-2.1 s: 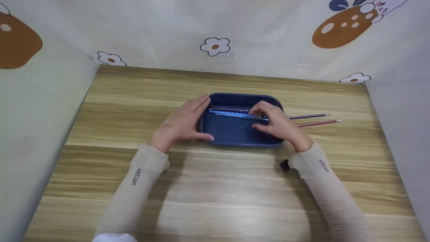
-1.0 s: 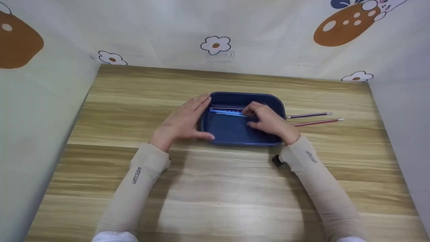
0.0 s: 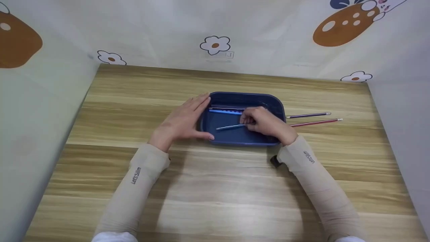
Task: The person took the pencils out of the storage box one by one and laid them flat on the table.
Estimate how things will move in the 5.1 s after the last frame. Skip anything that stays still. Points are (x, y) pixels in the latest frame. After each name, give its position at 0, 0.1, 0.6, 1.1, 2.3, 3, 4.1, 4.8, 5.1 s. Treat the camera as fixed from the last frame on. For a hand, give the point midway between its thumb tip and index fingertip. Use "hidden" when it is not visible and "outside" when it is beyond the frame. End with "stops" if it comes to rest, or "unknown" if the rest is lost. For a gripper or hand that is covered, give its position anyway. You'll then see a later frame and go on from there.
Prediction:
teal pencil with white eraser: (242, 125) (242, 125) (244, 122) (247, 122) (279, 123) (301, 131) (321, 140) (317, 139) (317, 136)
right hand: (241, 126) (241, 126) (241, 123) (245, 123) (277, 125) (298, 133) (320, 144) (317, 142) (317, 138)

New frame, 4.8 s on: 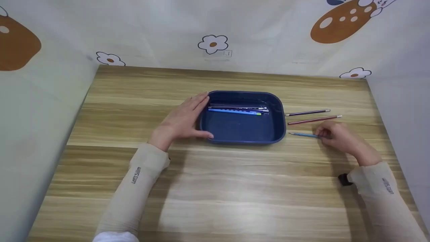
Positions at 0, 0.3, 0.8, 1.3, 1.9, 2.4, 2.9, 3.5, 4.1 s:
right hand: (317, 139) (317, 135) (315, 131) (319, 130) (314, 127) (308, 121) (296, 119) (283, 118) (266, 117)

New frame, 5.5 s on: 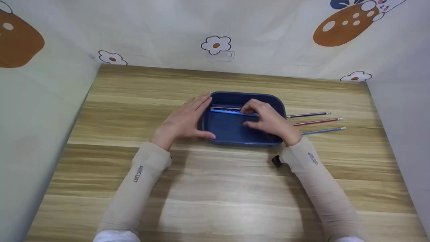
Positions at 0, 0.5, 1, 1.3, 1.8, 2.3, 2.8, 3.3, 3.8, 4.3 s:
bright blue pencil with yellow end: (236, 113) (236, 113) (238, 116) (242, 124) (243, 125) (243, 127) (244, 127) (247, 126) (256, 128) (268, 133)
right hand: (240, 120) (236, 121) (240, 120) (243, 124) (244, 126) (243, 128) (243, 129) (247, 127) (256, 130) (267, 135)

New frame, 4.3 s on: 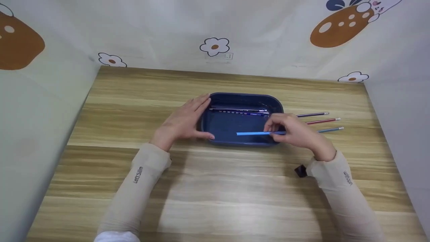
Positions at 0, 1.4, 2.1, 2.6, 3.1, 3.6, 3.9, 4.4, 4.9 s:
bright blue pencil with yellow end: (267, 133) (302, 147) (317, 149) (319, 148) (322, 142) stops
right hand: (266, 135) (302, 151) (318, 153) (321, 152) (321, 144) (322, 141) (322, 139) (315, 136) (306, 133)

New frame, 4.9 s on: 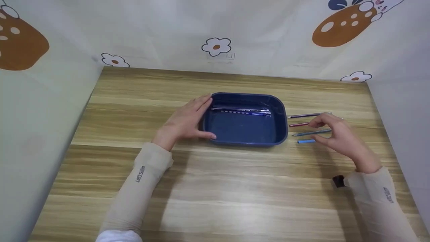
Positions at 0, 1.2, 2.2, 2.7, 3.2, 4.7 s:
black pencil with white eraser: hidden (240, 110) (240, 110) (240, 110) (242, 124) (263, 126)
dark blue pencil with pink dots: (243, 113) (243, 113) (243, 113) (243, 113) (241, 124) (242, 124)
right hand: (308, 133) (264, 120) (244, 115) (239, 117) (244, 124) (266, 127)

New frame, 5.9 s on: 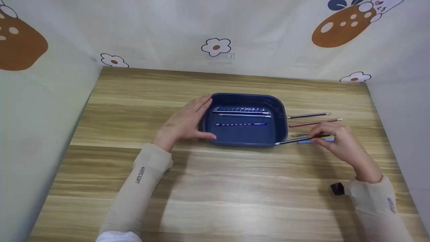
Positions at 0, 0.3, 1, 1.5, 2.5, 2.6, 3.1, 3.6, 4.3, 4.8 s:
black pencil with white eraser: (306, 138) (315, 143) (324, 148) stops
right hand: (308, 141) (317, 146) (324, 150) (327, 152) (323, 143) (323, 143) (319, 138) (313, 135) (294, 131) (275, 129)

